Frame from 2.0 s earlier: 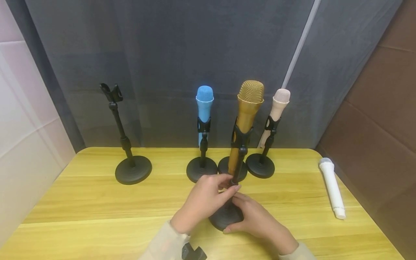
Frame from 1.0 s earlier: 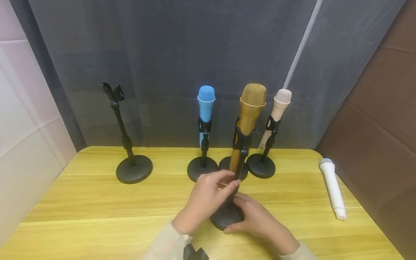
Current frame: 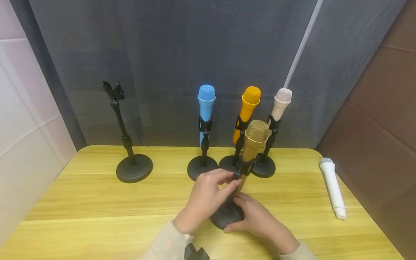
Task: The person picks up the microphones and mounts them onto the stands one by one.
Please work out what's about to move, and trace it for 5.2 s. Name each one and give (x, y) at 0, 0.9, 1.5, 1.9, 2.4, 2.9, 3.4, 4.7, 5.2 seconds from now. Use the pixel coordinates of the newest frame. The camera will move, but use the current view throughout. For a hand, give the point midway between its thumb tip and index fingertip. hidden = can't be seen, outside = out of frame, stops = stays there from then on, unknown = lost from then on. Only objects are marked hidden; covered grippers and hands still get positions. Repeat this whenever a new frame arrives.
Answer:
left hand: (229, 178) (228, 183) (229, 183) (228, 183) (228, 183) (228, 183) (228, 183) (229, 183) (224, 202)

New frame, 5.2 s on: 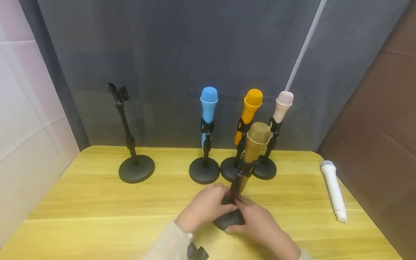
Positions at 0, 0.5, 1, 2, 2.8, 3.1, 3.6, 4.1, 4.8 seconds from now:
gold microphone on black stand: (246, 168) (244, 169) (225, 167) (176, 152) (170, 136) (171, 132) stops
left hand: (225, 203) (223, 209) (207, 215) (167, 203) (162, 183) (162, 178) (163, 171) (154, 170) (102, 142)
right hand: (218, 211) (220, 215) (208, 215) (172, 200) (166, 180) (164, 175) (166, 172) (192, 179) (276, 170)

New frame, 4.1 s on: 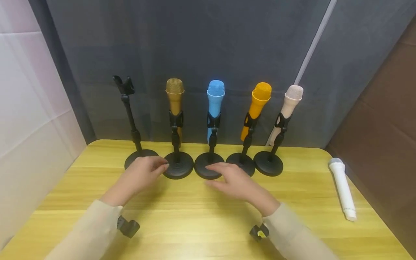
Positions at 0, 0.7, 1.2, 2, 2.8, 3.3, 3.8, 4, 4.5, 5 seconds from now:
black microphone stand: (135, 134) (135, 134) (135, 134) (134, 134) (134, 148) (141, 160) (157, 170) (171, 174) (195, 177) (212, 178)
white microphone: (343, 188) (343, 188) (344, 188) (343, 188) (342, 182) (321, 169) (309, 164) (300, 161) (277, 158) (275, 155)
left hand: (160, 165) (108, 136) (111, 123) (129, 129) (129, 143) (137, 155) (154, 166) (168, 171) (192, 176) (209, 176)
right hand: (198, 174) (284, 167) (326, 175) (330, 186) (328, 179) (305, 168) (294, 163) (285, 161) (259, 160) (255, 153)

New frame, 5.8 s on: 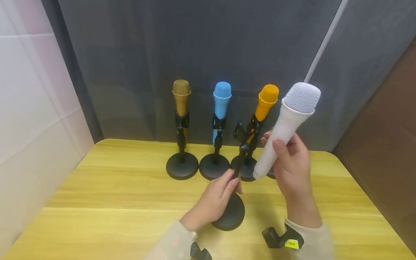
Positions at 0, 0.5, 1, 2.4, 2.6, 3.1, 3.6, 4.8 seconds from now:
white microphone: (283, 131) (284, 115) (255, 104) (247, 113) (248, 118) stops
right hand: (263, 132) (260, 115) (236, 107) (217, 125) (216, 128) (217, 128) (242, 141) (219, 200)

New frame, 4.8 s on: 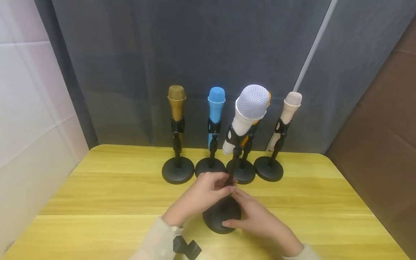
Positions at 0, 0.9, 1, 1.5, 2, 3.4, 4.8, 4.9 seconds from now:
black microphone stand: (230, 185) (230, 185) (230, 185) (230, 184) (230, 185) (227, 192) stops
white microphone: (244, 121) (244, 122) (244, 122) (245, 121) (245, 121) (238, 148) (238, 152) (237, 152)

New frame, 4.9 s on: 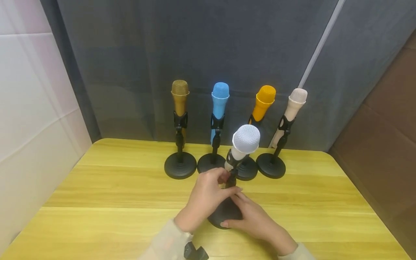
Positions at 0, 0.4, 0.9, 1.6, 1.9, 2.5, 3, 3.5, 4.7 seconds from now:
black microphone stand: (229, 190) (229, 190) (229, 190) (230, 190) (229, 189) (230, 189) (228, 189) (206, 196) (141, 163)
white microphone: (240, 149) (241, 149) (241, 149) (242, 148) (240, 148) (240, 148) (239, 150) (209, 154) (132, 124)
left hand: (226, 184) (227, 185) (227, 183) (226, 183) (224, 194) (220, 208) (213, 212) (191, 220) (138, 190)
right hand: (215, 204) (214, 204) (216, 204) (216, 205) (214, 204) (219, 208) (217, 213) (198, 221) (141, 191)

